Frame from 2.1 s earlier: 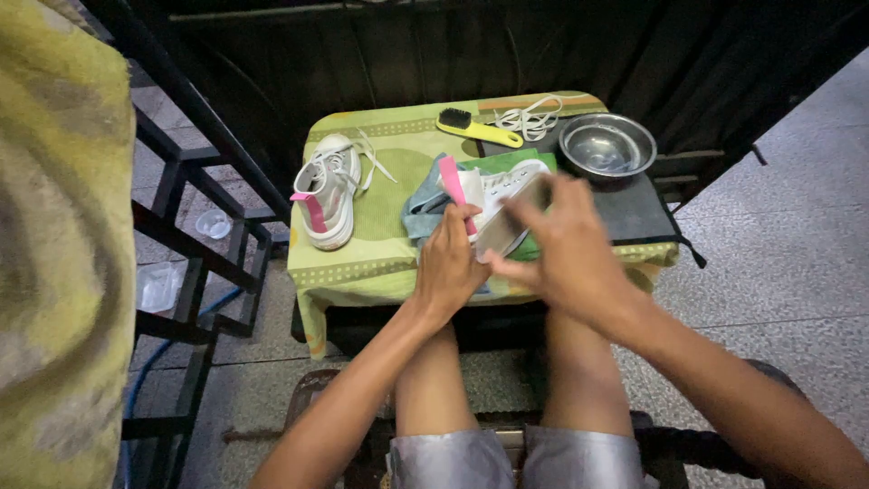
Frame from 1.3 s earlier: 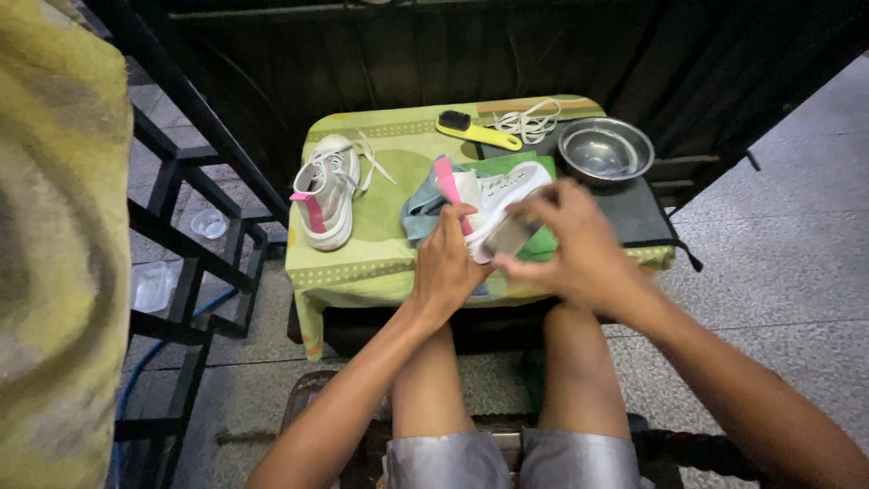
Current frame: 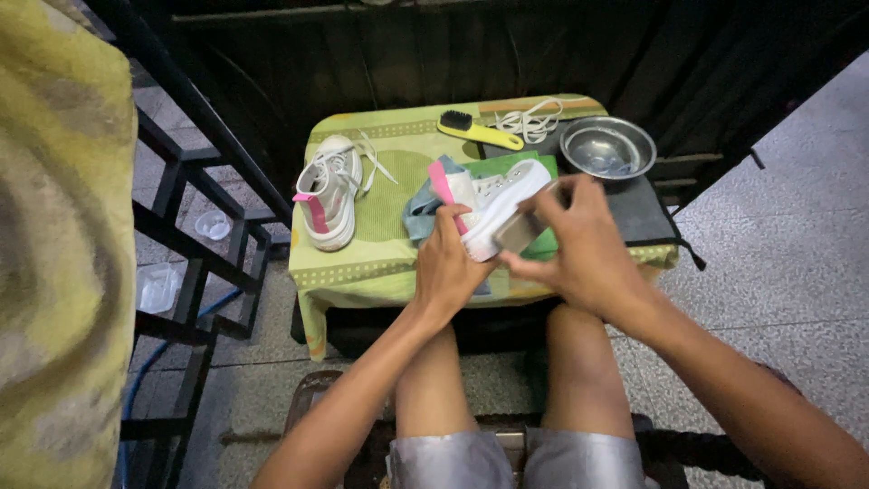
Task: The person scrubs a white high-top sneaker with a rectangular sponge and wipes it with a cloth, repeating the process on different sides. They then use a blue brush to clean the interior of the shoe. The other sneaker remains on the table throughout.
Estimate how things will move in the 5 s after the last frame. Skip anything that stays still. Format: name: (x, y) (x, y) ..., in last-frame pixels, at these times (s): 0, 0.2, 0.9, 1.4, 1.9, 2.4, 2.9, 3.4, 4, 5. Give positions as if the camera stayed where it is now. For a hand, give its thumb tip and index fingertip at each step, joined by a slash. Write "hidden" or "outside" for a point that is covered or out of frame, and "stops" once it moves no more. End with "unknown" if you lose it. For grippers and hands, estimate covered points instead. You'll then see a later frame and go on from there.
rectangular block scrub brush: (530, 223) (541, 204) (504, 234) (505, 214) (540, 184) (515, 214) (520, 212) (540, 190) (511, 221) (547, 187)
left hand: (506, 255)/(465, 212) (499, 246)/(460, 209) (486, 251)/(454, 211) (486, 254)/(452, 217) stops
right hand: (508, 262)/(522, 209) (517, 240)/(537, 189) (489, 279)/(496, 225) (486, 250)/(499, 201) (518, 215)/(538, 168) (499, 247)/(510, 199) (502, 247)/(518, 197) (519, 224)/(538, 177) (496, 255)/(502, 203) (528, 219)/(546, 172)

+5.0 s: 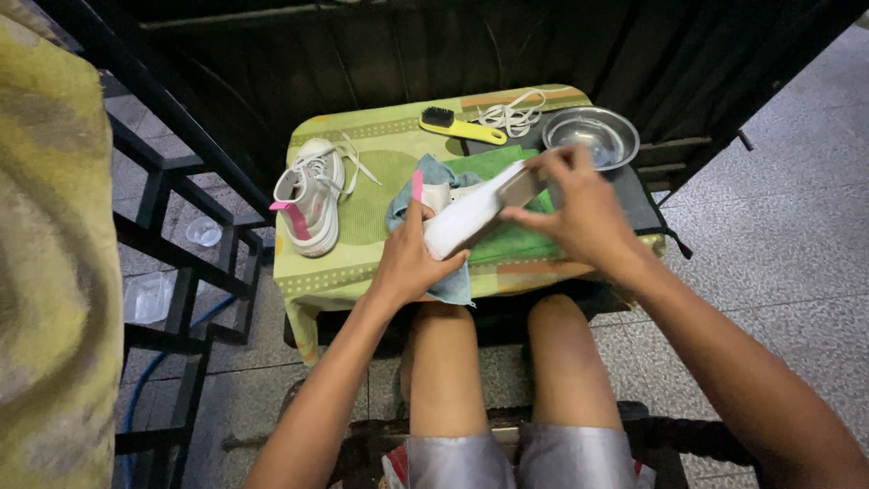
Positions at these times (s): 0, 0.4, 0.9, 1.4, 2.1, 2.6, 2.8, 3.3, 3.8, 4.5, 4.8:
rectangular block scrub brush: (527, 183) (533, 180) (515, 201) (544, 174) (545, 187) (557, 185) (564, 178) (539, 198) (578, 171) (562, 178) (569, 187)
left hand: (464, 256)/(431, 220) (465, 255)/(430, 218) (463, 258)/(431, 220) (464, 259)/(432, 220) (462, 263)/(434, 222) (447, 268)/(433, 225) stops
right hand: (509, 217)/(526, 168) (512, 215)/(535, 167) (500, 236)/(508, 180) (522, 207)/(544, 158) (535, 209)/(538, 163) (541, 213)/(551, 171) (546, 200)/(561, 166) (522, 219)/(529, 180) (559, 193)/(577, 156) (551, 197)/(552, 161) (556, 212)/(568, 170)

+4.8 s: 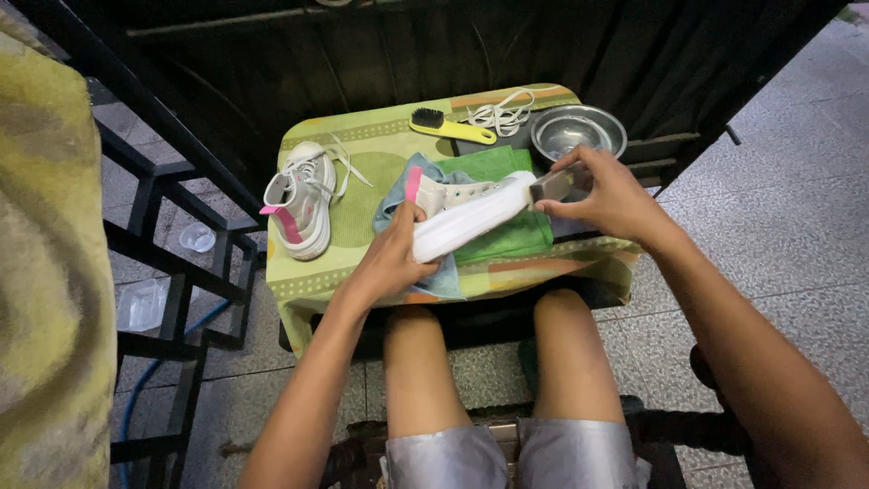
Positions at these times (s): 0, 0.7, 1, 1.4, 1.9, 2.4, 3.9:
white high-top sneaker without laces: (467, 212) (469, 213) (475, 217) (472, 218) (471, 222) (474, 219) (438, 178)
rectangular block scrub brush: (557, 185) (558, 176) (555, 182) (534, 197) (533, 200) (501, 231) (568, 157)
left hand: (438, 267)/(422, 226) (434, 271)/(425, 229) (435, 272)/(433, 233) (434, 271)/(433, 236) (436, 272)/(434, 236) (444, 278)/(444, 237) (434, 227)/(391, 193)
right hand: (544, 210)/(555, 168) (539, 195)/(548, 163) (535, 200)/(536, 166) (518, 219)/(528, 184) (509, 229)/(536, 186) (483, 260)/(498, 212) (587, 140)/(569, 143)

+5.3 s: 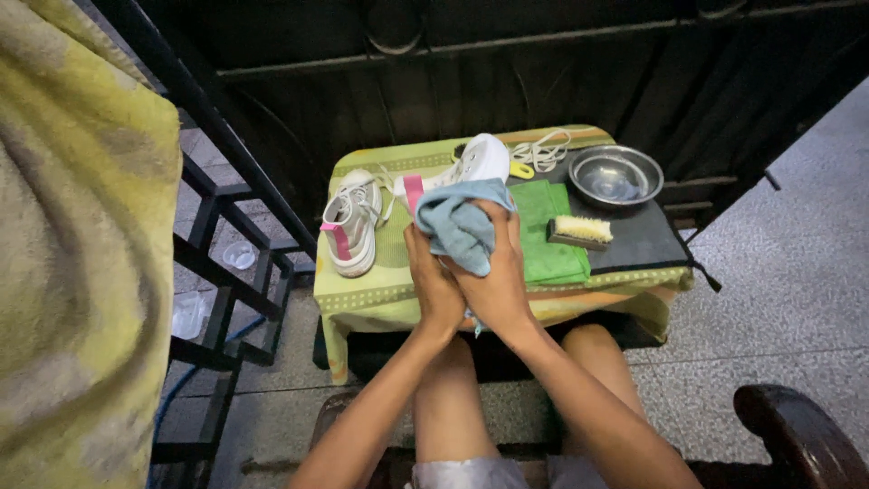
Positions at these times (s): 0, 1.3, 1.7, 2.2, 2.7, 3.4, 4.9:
white high-top sneaker without laces: (468, 170) (479, 210) (501, 225) (510, 189) (519, 214) (488, 251) (474, 241)
rectangular block scrub brush: (580, 232) (580, 232) (580, 232) (580, 232) (580, 232) (580, 232) (558, 226)
light blue cloth: (462, 221) (507, 221) (538, 168) (502, 241) (555, 139) (533, 186) (492, 198)
left hand: (441, 247)/(435, 211) (486, 268)/(473, 247) (500, 275)/(481, 252) (486, 268)/(476, 249) (507, 273)/(489, 266) (485, 236)/(480, 222) (455, 228)/(439, 206)
right hand: (440, 255)/(473, 201) (498, 265)/(500, 226) (530, 199)/(536, 170) (475, 275)/(477, 256) (529, 140)/(543, 123) (511, 208)/(525, 187) (564, 247)/(551, 221)

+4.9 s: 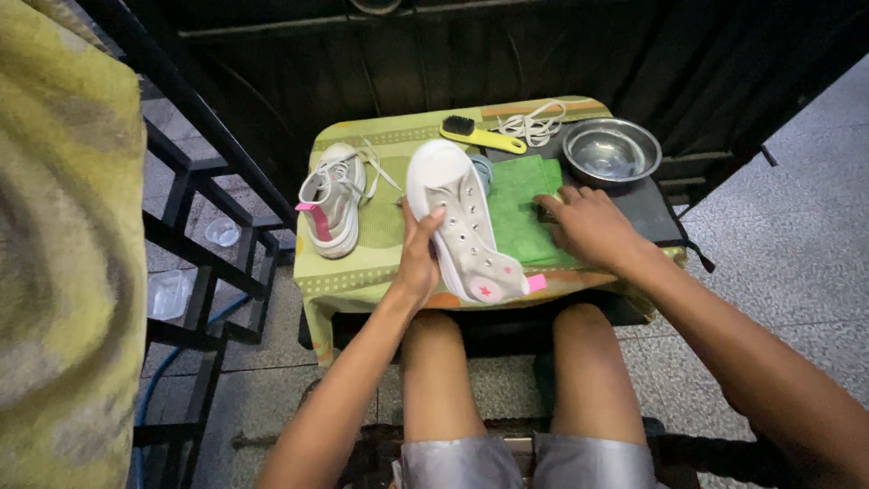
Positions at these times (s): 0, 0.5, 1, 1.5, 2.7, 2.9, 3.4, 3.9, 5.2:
white high-top sneaker without laces: (462, 224) (491, 264) (496, 283) (488, 280) (496, 295) (501, 285) (498, 292) (498, 288) (497, 301)
rectangular block scrub brush: (550, 209) (564, 169) (544, 202) (524, 216) (527, 221) (563, 180) (539, 203) (551, 189) (516, 226)
left hand: (441, 211)/(424, 187) (500, 248)/(477, 193) (514, 265)/(500, 209) (506, 259)/(487, 205) (526, 263)/(502, 212) (529, 267)/(503, 213) (532, 268)/(498, 218) (529, 269)/(499, 216) (517, 269)/(495, 218)
right hand: (555, 229)/(542, 202) (566, 186)/(581, 144) (554, 225)/(525, 177) (507, 257)/(506, 198) (511, 263)/(501, 208) (533, 221)/(538, 169) (519, 245)/(517, 193) (530, 231)/(531, 180) (505, 274)/(493, 217)

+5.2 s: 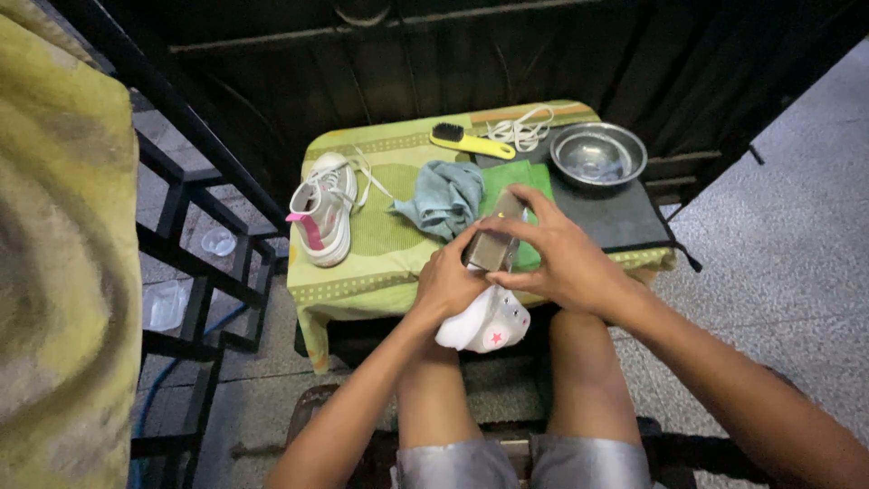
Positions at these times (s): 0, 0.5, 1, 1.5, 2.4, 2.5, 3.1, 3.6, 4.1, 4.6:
white high-top sneaker without laces: (486, 306) (486, 304) (486, 302) (486, 292) (482, 295) (485, 283) (485, 278) (481, 278) stops
rectangular block scrub brush: (496, 234) (498, 229) (502, 224) (527, 195) (503, 229) (524, 203) (531, 196) (521, 202) (560, 168) (524, 200)
left hand: (504, 274)/(483, 224) (514, 267)/(486, 223) (510, 267)/(486, 219) (510, 267)/(482, 218) (496, 271)/(482, 213) (498, 271)/(482, 212) (494, 270)/(480, 212) (493, 270)/(481, 211) (482, 273)/(472, 214) (477, 272)/(468, 217)
right hand: (491, 279)/(478, 224) (491, 276)/(481, 218) (495, 268)/(487, 217) (511, 236)/(509, 187) (489, 276)/(486, 221) (507, 246)/(510, 194) (513, 240)/(523, 189) (510, 249)/(512, 199) (539, 190)/(559, 148) (504, 236)/(524, 184)

